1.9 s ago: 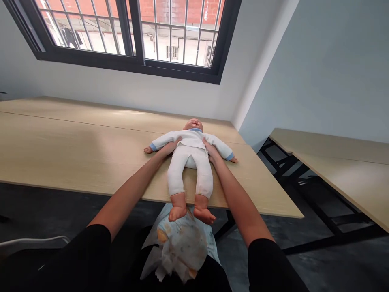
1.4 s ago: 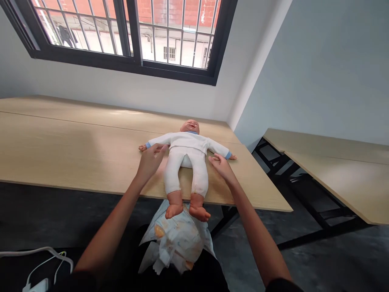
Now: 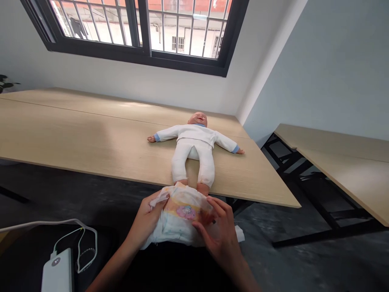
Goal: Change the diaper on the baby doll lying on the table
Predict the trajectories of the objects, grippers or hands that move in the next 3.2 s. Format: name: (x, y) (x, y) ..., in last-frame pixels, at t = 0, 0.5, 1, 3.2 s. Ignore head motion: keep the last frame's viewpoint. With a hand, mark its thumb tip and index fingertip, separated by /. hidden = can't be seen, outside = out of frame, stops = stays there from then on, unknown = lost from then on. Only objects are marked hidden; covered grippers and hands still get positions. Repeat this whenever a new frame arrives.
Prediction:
white printed diaper: (181, 216) (182, 219) (182, 233) (203, 207)
left hand: (172, 195)/(177, 193) (181, 205)/(176, 210) (175, 200)/(193, 199) (188, 148)/(191, 146)
right hand: (198, 222)/(207, 200) (198, 220)/(201, 211) (200, 241)/(197, 240) (226, 188)/(220, 181)

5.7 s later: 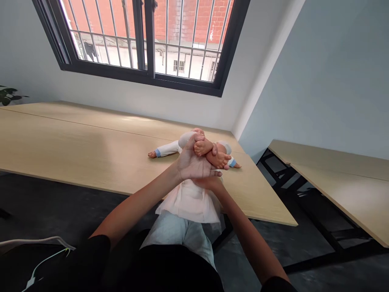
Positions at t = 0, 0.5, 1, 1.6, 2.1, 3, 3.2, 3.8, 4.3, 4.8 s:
baby doll in white outfit: (198, 150) (196, 153) stops
white printed diaper: hidden hidden (190, 183) (193, 189) (191, 189) (196, 163) (196, 165) (197, 160) (196, 166) (198, 161)
left hand: (207, 135)/(212, 154) (192, 184)/(201, 203) (183, 194)/(195, 211) (177, 200)/(196, 212) (159, 199)/(170, 207) (170, 201)/(177, 215) (172, 203)/(181, 215) (206, 183)/(213, 182) (194, 156)/(188, 160) (197, 147)/(197, 148)

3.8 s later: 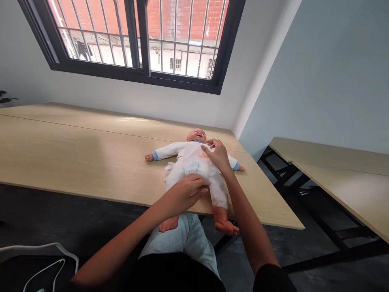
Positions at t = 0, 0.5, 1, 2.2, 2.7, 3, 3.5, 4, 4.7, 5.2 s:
white printed diaper: (196, 163) (195, 169) (197, 164) (196, 169) (197, 176) (195, 173) (195, 174) (195, 172) stops
left hand: (207, 190)/(215, 188) (193, 158)/(187, 163) (196, 149)/(196, 150) (188, 155)/(183, 151) (213, 174)/(217, 170) (210, 166)/(215, 161) (210, 169)/(211, 162) (202, 161)/(208, 156) (167, 166)/(170, 163) (168, 163)/(170, 163)
right hand: (202, 147)/(205, 145) (197, 156)/(204, 158) (205, 149)/(208, 145) (207, 157)/(212, 153) (219, 172)/(222, 174) (229, 168)/(225, 169) (205, 159)/(201, 162) (206, 153)/(209, 152) (205, 163)/(201, 158) (204, 162)/(200, 160)

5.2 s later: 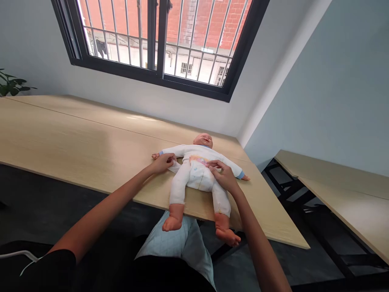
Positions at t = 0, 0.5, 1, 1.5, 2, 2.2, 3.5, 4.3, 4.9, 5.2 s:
left hand: (174, 164)/(176, 164) (177, 159)/(176, 155) (175, 158)/(173, 159) (173, 154)/(175, 157) (187, 161)/(188, 165) (187, 162)/(190, 167) (200, 170)/(201, 169) (197, 183)/(198, 167) (193, 178)/(189, 180) (191, 178)/(186, 179)
right hand: (211, 167)/(207, 165) (180, 157)/(176, 158) (192, 152)/(190, 151) (190, 145)/(184, 145) (182, 166)/(189, 151) (183, 167)/(188, 153) (211, 167)/(208, 167) (217, 178)/(215, 173) (212, 184)/(214, 185) (213, 184)/(215, 185)

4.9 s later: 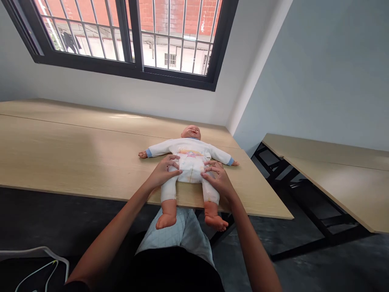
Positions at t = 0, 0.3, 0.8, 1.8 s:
left hand: (183, 171)/(179, 173) (180, 171)/(176, 173) (188, 161)/(191, 159) (186, 164)/(188, 162)
right hand: (202, 173)/(204, 175) (203, 174)/(205, 174) (202, 162)/(194, 159) (207, 162)/(201, 156)

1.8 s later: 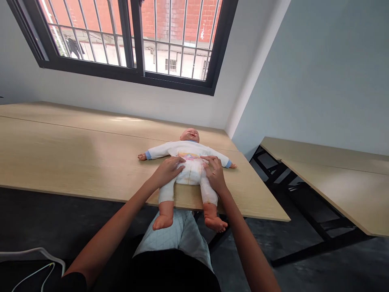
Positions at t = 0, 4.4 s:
baby doll in white outfit: (189, 157) (205, 231)
white printed diaper: (190, 170) (188, 264)
left hand: (184, 166)/(186, 164) (163, 253)/(172, 242)
right hand: (204, 164)/(199, 158) (230, 227)/(238, 213)

